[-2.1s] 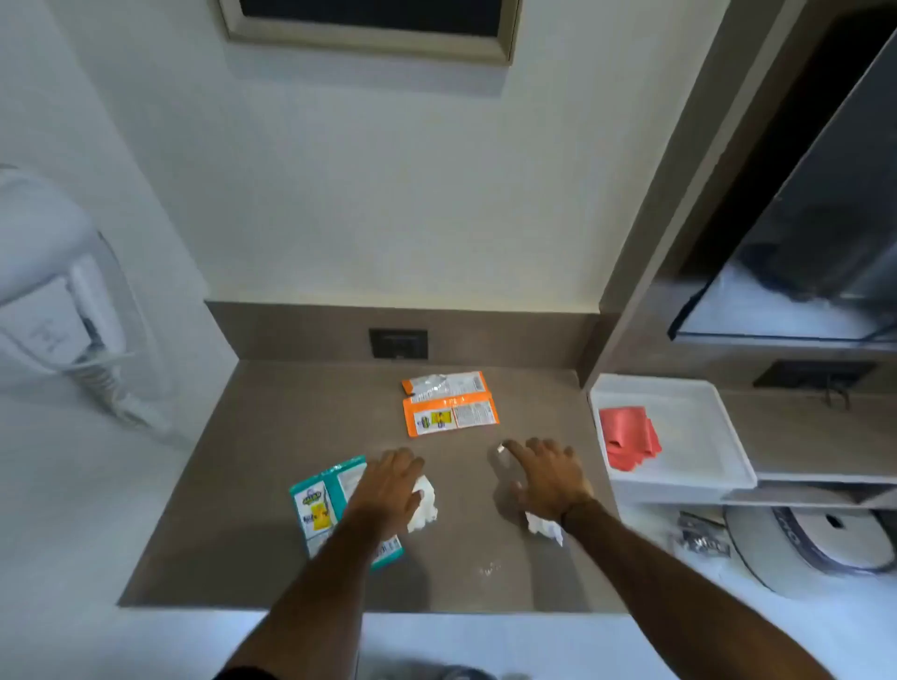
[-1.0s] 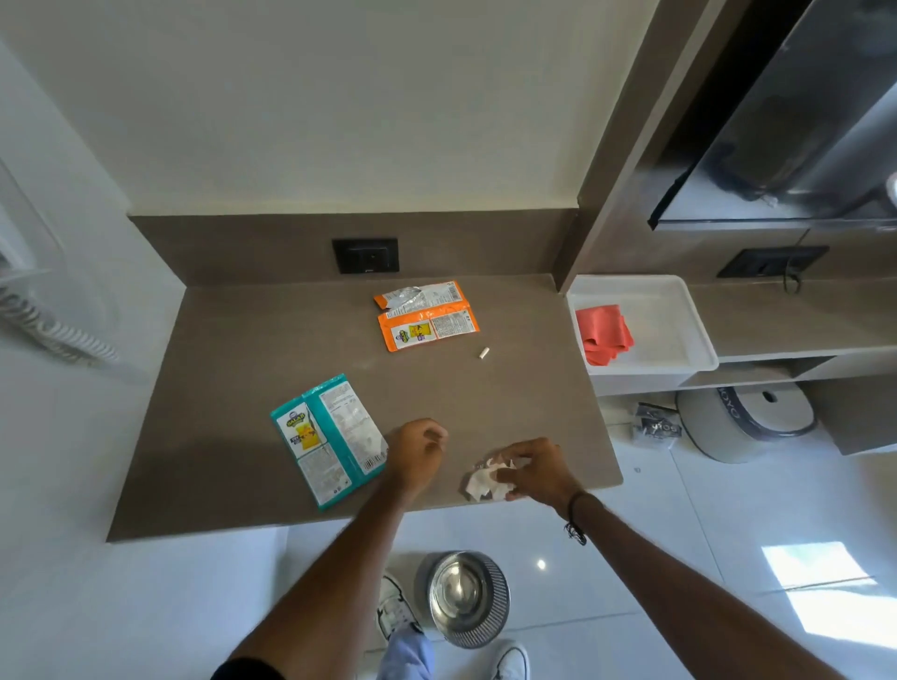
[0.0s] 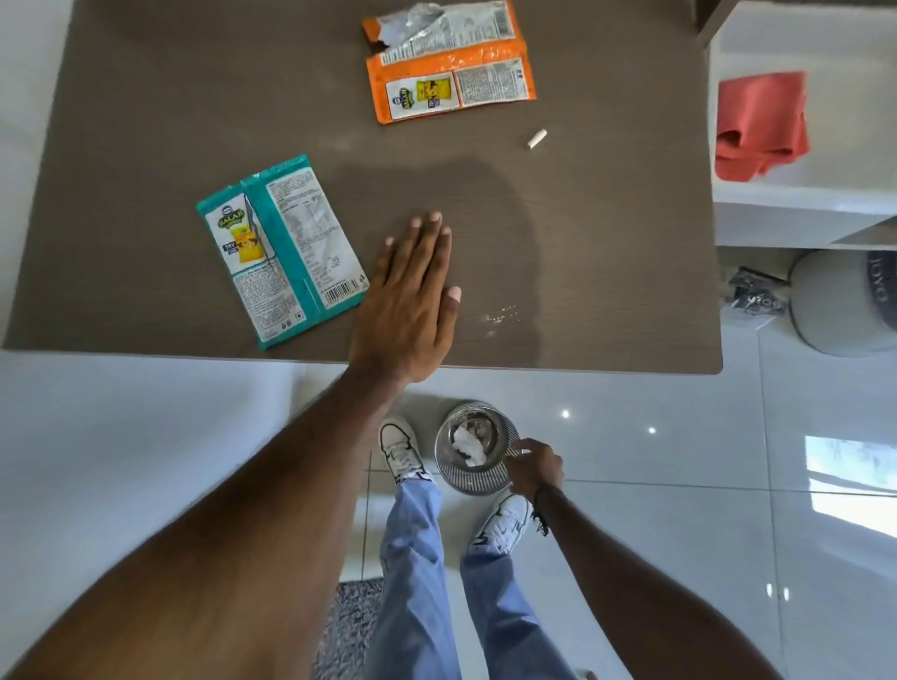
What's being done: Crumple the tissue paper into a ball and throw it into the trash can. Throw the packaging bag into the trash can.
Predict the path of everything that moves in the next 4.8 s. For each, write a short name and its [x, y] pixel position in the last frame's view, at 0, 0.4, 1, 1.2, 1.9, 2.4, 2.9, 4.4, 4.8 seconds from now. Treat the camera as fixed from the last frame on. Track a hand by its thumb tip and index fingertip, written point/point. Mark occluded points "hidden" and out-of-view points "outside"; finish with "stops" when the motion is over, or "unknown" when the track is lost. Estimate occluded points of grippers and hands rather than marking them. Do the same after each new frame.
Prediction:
teal packaging bag: [283, 251] [283, 251] [297, 249] [310, 230] [457, 101] [426, 90] [396, 130] [470, 443] [470, 443]
orange packaging bag: [448, 60] [448, 60] [448, 60] [448, 60] [381, 60] outside outside hidden [484, 431]
left hand: [450, 285]/[436, 229] [439, 281]/[433, 233] [269, 260]/[253, 256] [279, 222]/[280, 214] [462, 104]/[456, 105] [422, 47]/[419, 45] [378, 99]/[374, 84] [359, 265]/[333, 217] [359, 265]/[332, 219]
right hand: [504, 457]/[506, 447] [506, 422]/[495, 421] [308, 260]/[334, 250] [311, 227]/[328, 230] [473, 30]/[464, 7] [462, 16]/outside [431, 125]/[437, 98] [512, 458]/[511, 450] [519, 323]/[511, 323]

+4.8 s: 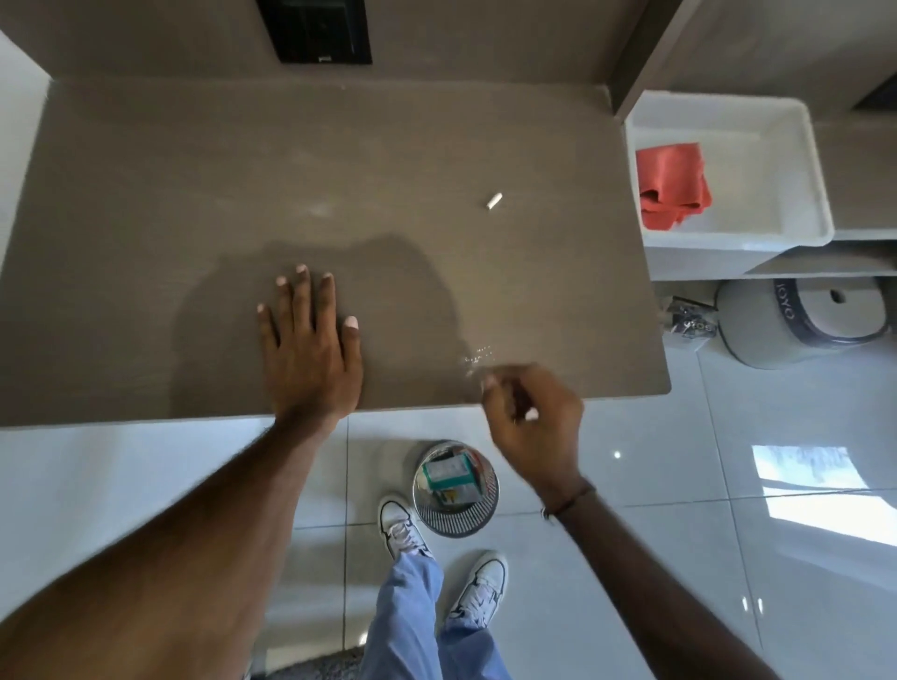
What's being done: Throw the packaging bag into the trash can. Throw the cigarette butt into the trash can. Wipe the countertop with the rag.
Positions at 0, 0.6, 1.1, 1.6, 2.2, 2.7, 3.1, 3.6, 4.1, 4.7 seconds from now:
cigarette butt: [493, 200] [494, 224] [476, 464] hidden hidden hidden hidden hidden hidden hidden
red rag: [673, 184] [673, 184] [673, 184] [673, 184] [673, 184] [673, 184] [661, 198] [681, 189] [570, 267] [584, 255]
left hand: [343, 318]/[315, 277] [344, 318]/[315, 277] [342, 320]/[315, 279] [342, 319]/[314, 280] [380, 287]/[356, 266] [644, 148]/[627, 155] [680, 190]/[680, 133] [698, 167]/[685, 150] [590, 243]/[568, 215] [498, 461]/[505, 453]
right hand: [497, 362]/[491, 363] [511, 226]/[501, 224] [476, 472]/[478, 461] [481, 508]/[482, 494] [577, 339]/[569, 337] [729, 164]/[745, 166] [683, 176]/[698, 183] [736, 146]/[724, 161] [624, 238]/[631, 252] [560, 469]/[566, 466]

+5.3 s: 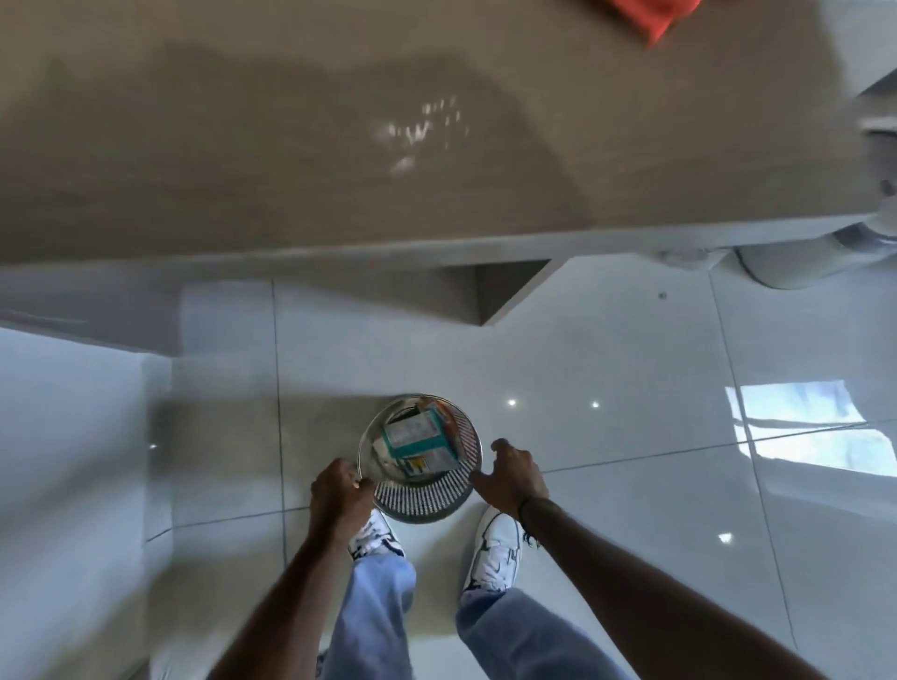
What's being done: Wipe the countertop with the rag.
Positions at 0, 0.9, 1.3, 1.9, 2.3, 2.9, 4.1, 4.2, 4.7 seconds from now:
teal packaging bag: [418, 444] [447, 546] [354, 544] [333, 455] [306, 453] [254, 473] [321, 459] [335, 455] [392, 429]
orange packaging bag: [447, 422] [491, 505] [408, 513] [363, 379] [320, 370] [257, 380] [347, 369] [364, 371] [414, 392]
red rag: [653, 11] [653, 11] [653, 11] outside [546, 65] [571, 27] [513, 75] stops
round metal trash can: [419, 457] [450, 582] [380, 547] [341, 453] [301, 459] [243, 462] [321, 461] [336, 466] [386, 452]
left hand: [365, 486]/[360, 480] [340, 633]/[347, 616] [222, 614]/[217, 601] [199, 526]/[208, 523] [166, 533]/[176, 540] [73, 575]/[99, 559] [186, 548]/[188, 520] [210, 541]/[214, 512] [335, 479]/[330, 465]
right hand: [469, 472]/[488, 455] [589, 580]/[591, 552] [719, 278]/[695, 184] outside [583, 66]/outside outside [589, 361]/[603, 376] [501, 472]/[522, 430] [459, 441]/[450, 416]

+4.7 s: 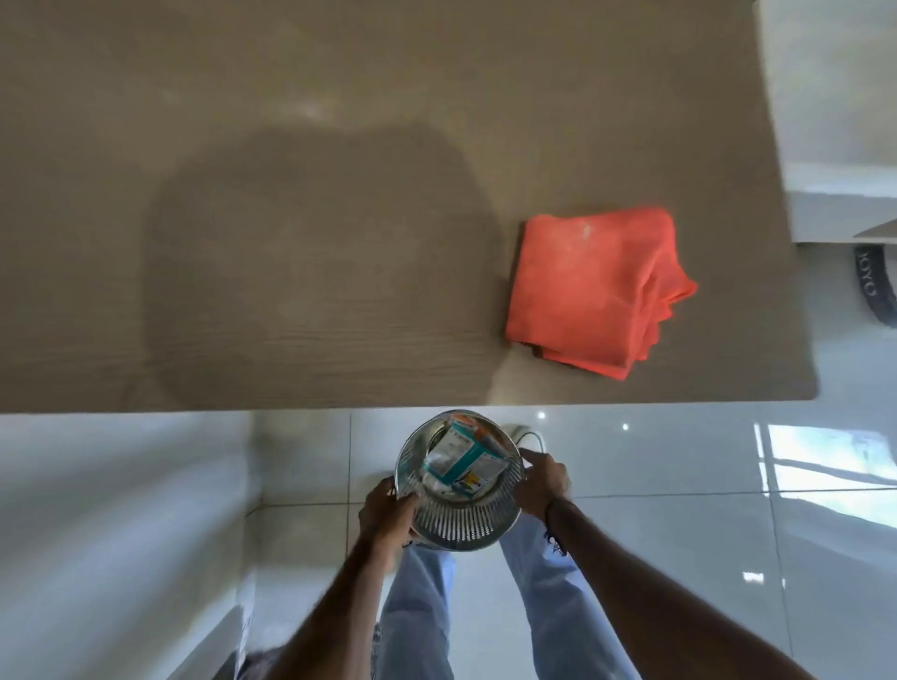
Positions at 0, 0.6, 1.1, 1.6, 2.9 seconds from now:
orange packaging bag: [484, 436] [464, 422] [457, 443] hidden hidden
red rag: [596, 290] [596, 290] [596, 290] [596, 290] [844, 79]
round metal trash can: [460, 480] [456, 461] [455, 474] [455, 474] hidden
left hand: [423, 497]/[417, 484] [424, 508]/[432, 479] [409, 524]/[415, 474] [398, 479]/[423, 447] [796, 28]/[800, 36]
right hand: [517, 479]/[509, 457] [507, 477]/[497, 451] [514, 485]/[502, 471] [563, 467]/[526, 470] outside

